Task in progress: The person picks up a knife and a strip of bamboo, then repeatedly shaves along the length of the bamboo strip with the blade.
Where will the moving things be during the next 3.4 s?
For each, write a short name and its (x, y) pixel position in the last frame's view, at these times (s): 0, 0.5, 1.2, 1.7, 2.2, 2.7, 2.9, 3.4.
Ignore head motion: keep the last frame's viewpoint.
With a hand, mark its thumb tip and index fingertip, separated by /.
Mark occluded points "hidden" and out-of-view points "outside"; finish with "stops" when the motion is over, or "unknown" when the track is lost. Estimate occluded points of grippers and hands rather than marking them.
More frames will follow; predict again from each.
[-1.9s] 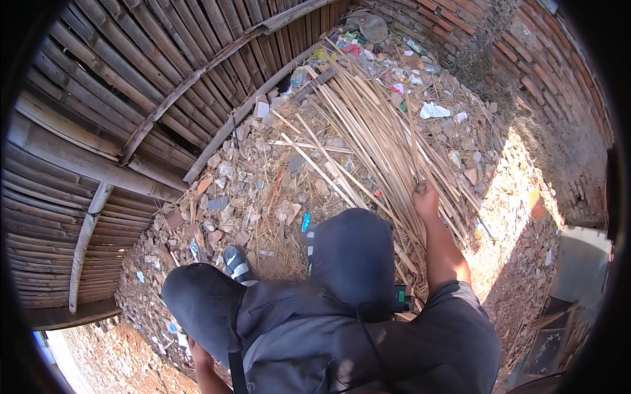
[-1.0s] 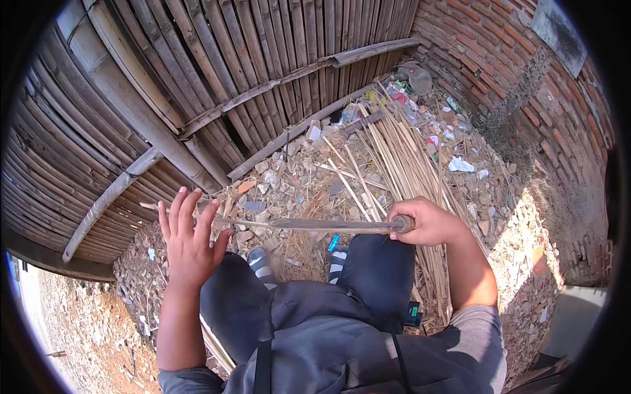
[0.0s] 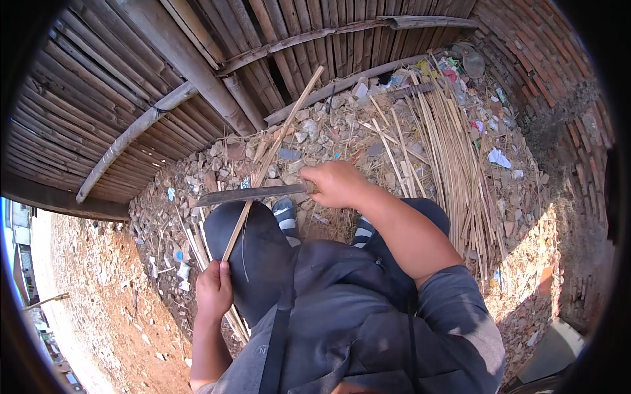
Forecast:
long dark-bladed knife: (258, 193) (298, 131) (293, 128) (276, 145) (297, 127) (283, 141) (274, 146) (300, 122)
thin pale bamboo strip: (257, 184) (267, 191) (273, 193) stops
right hand: (315, 192)/(313, 179) (328, 162)/(331, 148) (333, 162)/(333, 147) (323, 174)/(320, 158) (334, 163)/(334, 146) (326, 168)/(323, 151) (322, 176)/(319, 157) (336, 161)/(335, 144)

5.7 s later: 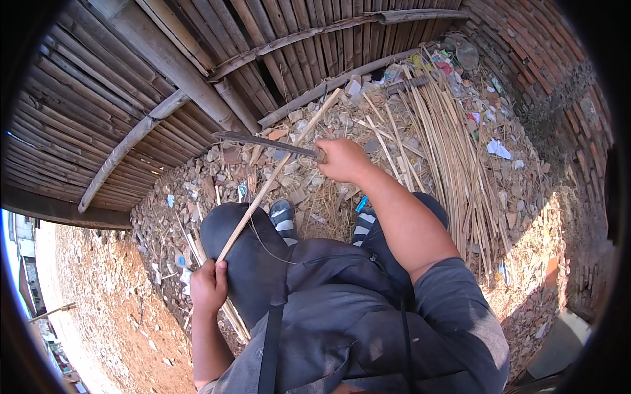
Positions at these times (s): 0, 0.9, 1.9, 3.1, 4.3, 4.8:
long dark-bladed knife: (271, 144) (269, 143) (259, 172) (258, 155) (271, 137) (263, 143)
right hand: (320, 165)/(319, 151) (320, 165)/(317, 151) (316, 175)/(316, 161) (309, 174)/(309, 160) (316, 165)/(317, 150) (312, 168)/(313, 154)

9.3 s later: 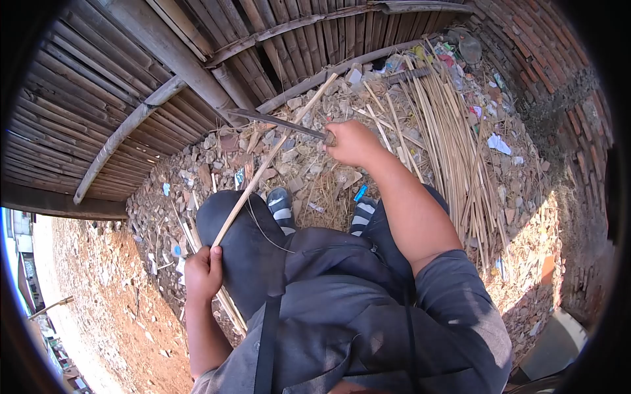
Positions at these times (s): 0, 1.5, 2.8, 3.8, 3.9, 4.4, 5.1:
long dark-bladed knife: (282, 122) (259, 147) (283, 119) (283, 116) (257, 156) (256, 148) (271, 141)
right hand: (325, 149)/(326, 135) (318, 162)/(316, 147) (323, 152)/(326, 135) (329, 146)/(331, 132) (318, 162)/(318, 148) (315, 164)/(313, 148) (323, 158)/(320, 141)

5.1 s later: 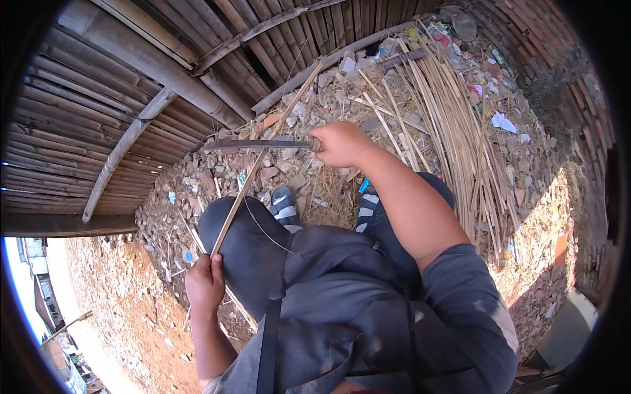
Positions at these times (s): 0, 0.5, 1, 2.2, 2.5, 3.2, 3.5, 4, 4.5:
long dark-bladed knife: (263, 144) (265, 133) (259, 156) (257, 136) (275, 105) (277, 99) (255, 142) (245, 162) (269, 105)
right hand: (317, 156)/(313, 138) (319, 151)/(320, 134) (314, 161)/(316, 147) (315, 154)/(312, 136) (322, 134)/(324, 119) (324, 132)/(327, 116) (316, 149)/(313, 135) (312, 161)/(304, 149) (316, 137)/(320, 123)

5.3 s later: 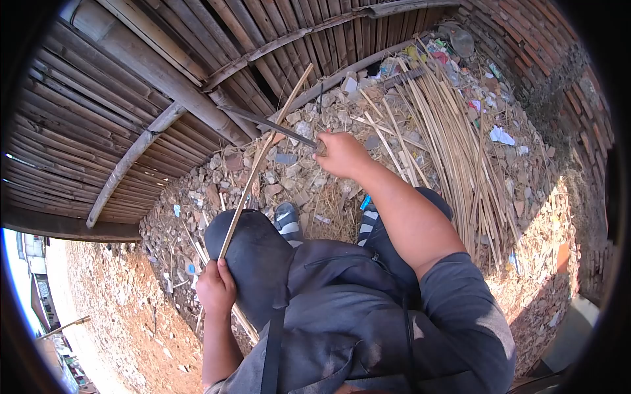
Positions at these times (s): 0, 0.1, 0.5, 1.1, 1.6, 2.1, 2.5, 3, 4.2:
long dark-bladed knife: (273, 125) (273, 125) (271, 138) (261, 172) (263, 168) (260, 169) (261, 155) (286, 114) (281, 122)
thin pale bamboo strip: (252, 175) (252, 175) (253, 183) (264, 195) (268, 190) (268, 188) (268, 187) (264, 185) (262, 186)
left hand: (221, 260)/(220, 274) (221, 260)/(219, 273) (218, 265)/(215, 279) (223, 273)/(217, 278) (224, 265)/(217, 273) (224, 263)/(217, 272) stops
right hand: (316, 158)/(320, 141) (317, 155)/(323, 138) (321, 162)/(324, 146) (316, 177)/(313, 165) (316, 175)/(316, 162) (315, 175)/(317, 163) (315, 172)/(316, 159) (326, 150)/(330, 136) (321, 154)/(325, 139)

